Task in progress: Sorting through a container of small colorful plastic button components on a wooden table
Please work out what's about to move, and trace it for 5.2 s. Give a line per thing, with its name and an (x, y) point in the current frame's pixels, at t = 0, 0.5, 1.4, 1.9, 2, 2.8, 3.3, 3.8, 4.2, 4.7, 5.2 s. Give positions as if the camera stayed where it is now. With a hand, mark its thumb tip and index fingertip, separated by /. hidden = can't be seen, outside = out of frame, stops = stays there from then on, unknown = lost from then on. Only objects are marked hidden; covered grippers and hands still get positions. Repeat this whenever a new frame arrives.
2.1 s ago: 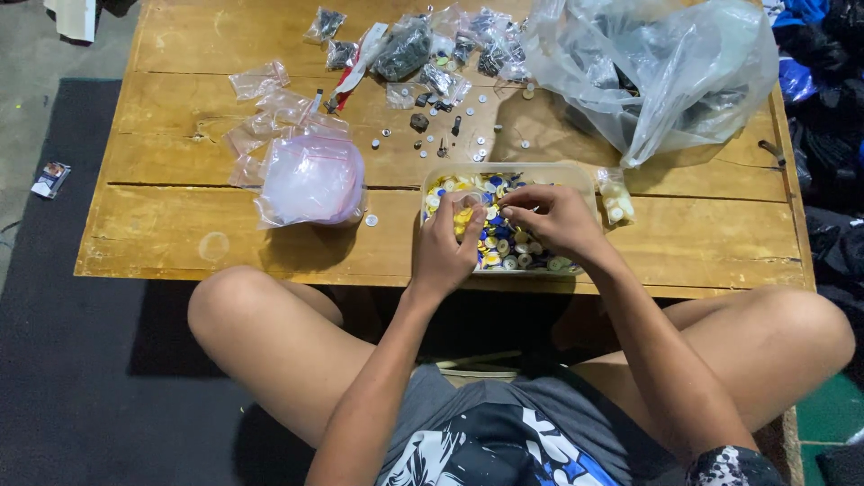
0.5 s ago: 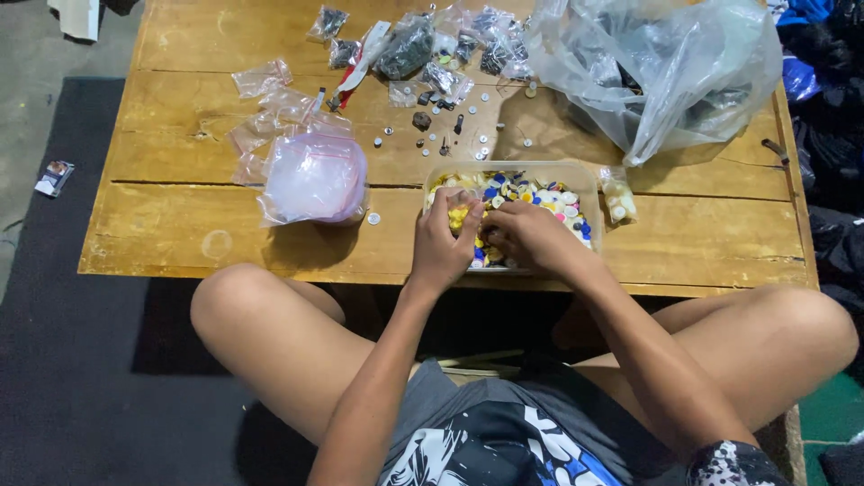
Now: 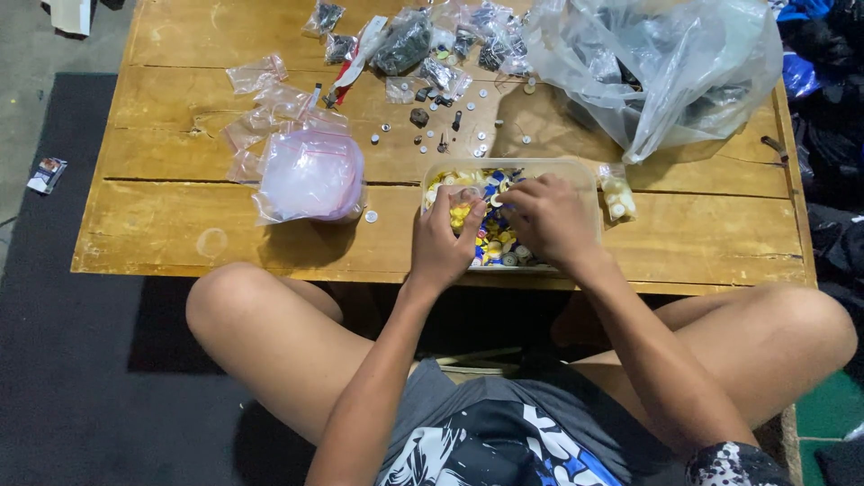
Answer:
small clear bag of yellow buttons: (460, 211) (465, 211) (465, 212) (460, 208) (459, 209) (462, 208) (463, 208) (475, 216) (483, 223) (460, 214) (461, 211)
left hand: (485, 202)/(470, 198) (485, 204)/(472, 201) (485, 205)/(476, 198) (473, 200)/(475, 195) (475, 199)/(476, 195) (476, 200)/(476, 197) (479, 202)/(476, 197) (493, 212)/(484, 204) (495, 245)/(491, 212) (477, 201)/(473, 204) (477, 201)/(472, 200)
right hand: (505, 214)/(498, 204) (496, 223)/(500, 212) (496, 240)/(488, 223) (483, 248)/(479, 230) (486, 245)/(482, 231) (507, 216)/(514, 209) (508, 204)/(505, 191) (513, 187)/(511, 176) (500, 188)/(493, 189) (488, 254)/(483, 236) (498, 214)/(490, 207)

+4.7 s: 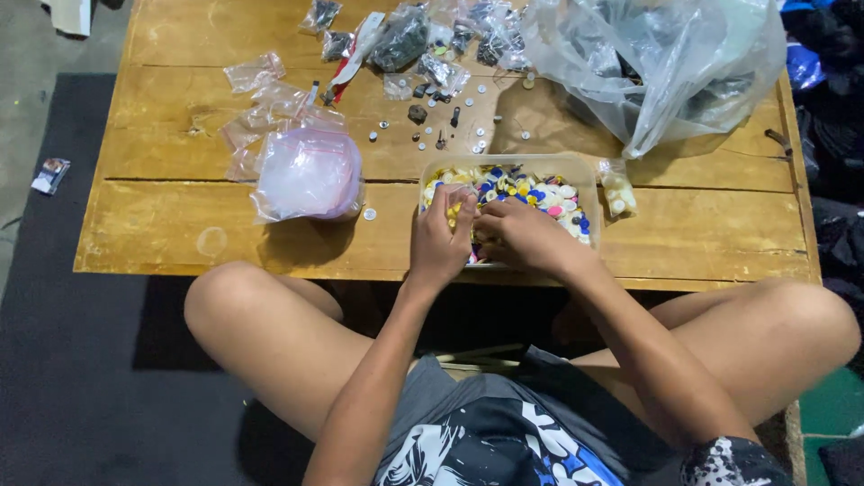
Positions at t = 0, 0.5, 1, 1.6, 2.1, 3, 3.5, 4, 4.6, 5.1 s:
small clear bag of yellow buttons: (455, 211) (456, 208) (461, 209) (486, 225) (474, 218) (450, 207) (444, 208) (434, 207) (434, 206) (426, 206)
small yellow plastic button: hidden (488, 207) (506, 198) (499, 206) hidden hidden hidden hidden hidden hidden
left hand: (472, 198)/(469, 200) (472, 197)/(468, 197) (479, 201)/(470, 197) (490, 236)/(487, 212) (487, 215)/(483, 210) (466, 197)/(471, 197) (460, 192)/(460, 192) (448, 191)/(449, 192) (446, 191)/(447, 190) (441, 187)/(441, 185)
right hand: (486, 251)/(480, 233) (494, 210)/(487, 204) (513, 198)/(504, 191) (504, 208)/(501, 204) (520, 186)/(509, 184) (492, 228)/(480, 224) (481, 222)/(473, 207) (486, 241)/(483, 232) (475, 249)/(472, 237) (470, 250)/(452, 229)

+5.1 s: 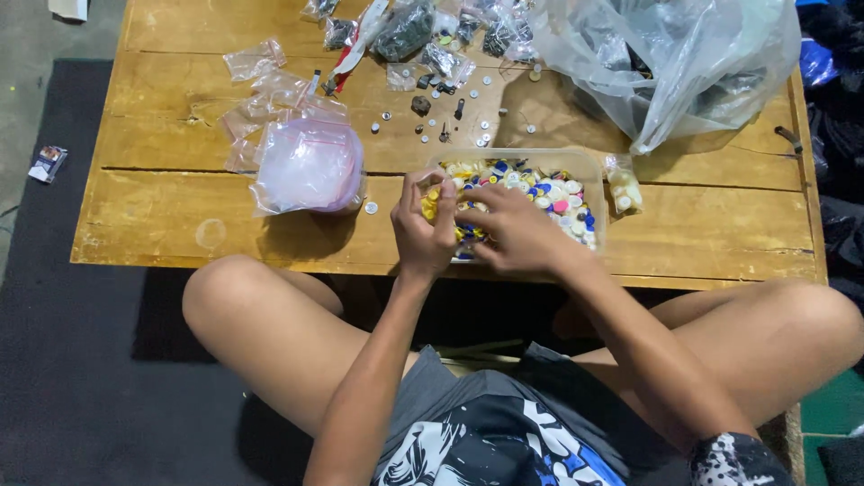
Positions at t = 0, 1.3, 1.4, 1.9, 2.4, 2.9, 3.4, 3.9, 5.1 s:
small clear bag of yellow buttons: (431, 200) (430, 199) (429, 199) (436, 201) (453, 205) (490, 222) (462, 191) (459, 199) (482, 202)
left hand: (447, 180)/(446, 178) (446, 182)/(446, 181) (446, 182)/(446, 181) (454, 184)/(451, 181) (478, 193)/(468, 187) (502, 234)/(496, 209) (480, 200)/(464, 164) (484, 197)/(471, 179) (493, 218)/(493, 185)
right hand: (475, 245)/(456, 224) (534, 212)/(525, 202) (522, 219)/(518, 201) (505, 216)/(506, 204) (504, 223)/(500, 217) (515, 202)/(507, 192) (511, 213)/(497, 204) (497, 223)/(496, 216) (526, 180)/(518, 162)

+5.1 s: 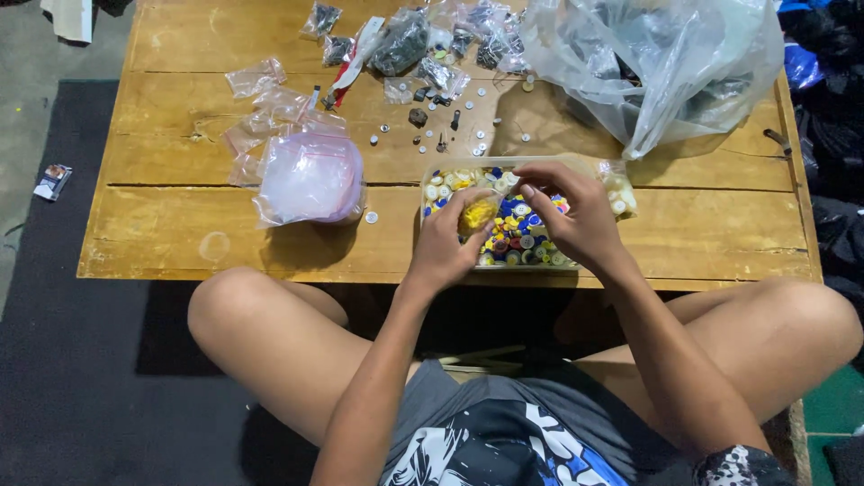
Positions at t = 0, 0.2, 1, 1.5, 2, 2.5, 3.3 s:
small clear bag of yellow buttons: (479, 211) (480, 212) (458, 212) (482, 223) (464, 215) (463, 217) (487, 225)
left hand: (490, 226)/(489, 194) (498, 227)/(488, 203) (485, 205)/(472, 189) (503, 229)/(495, 206) (488, 212)/(474, 206) (488, 209)/(475, 205) (486, 247)/(488, 213)
right hand: (521, 189)/(513, 171) (504, 212)/(494, 200) (497, 227)/(494, 219) (509, 207)/(504, 193) (493, 236)/(485, 223) (501, 220)/(489, 211) (506, 206)/(501, 204)

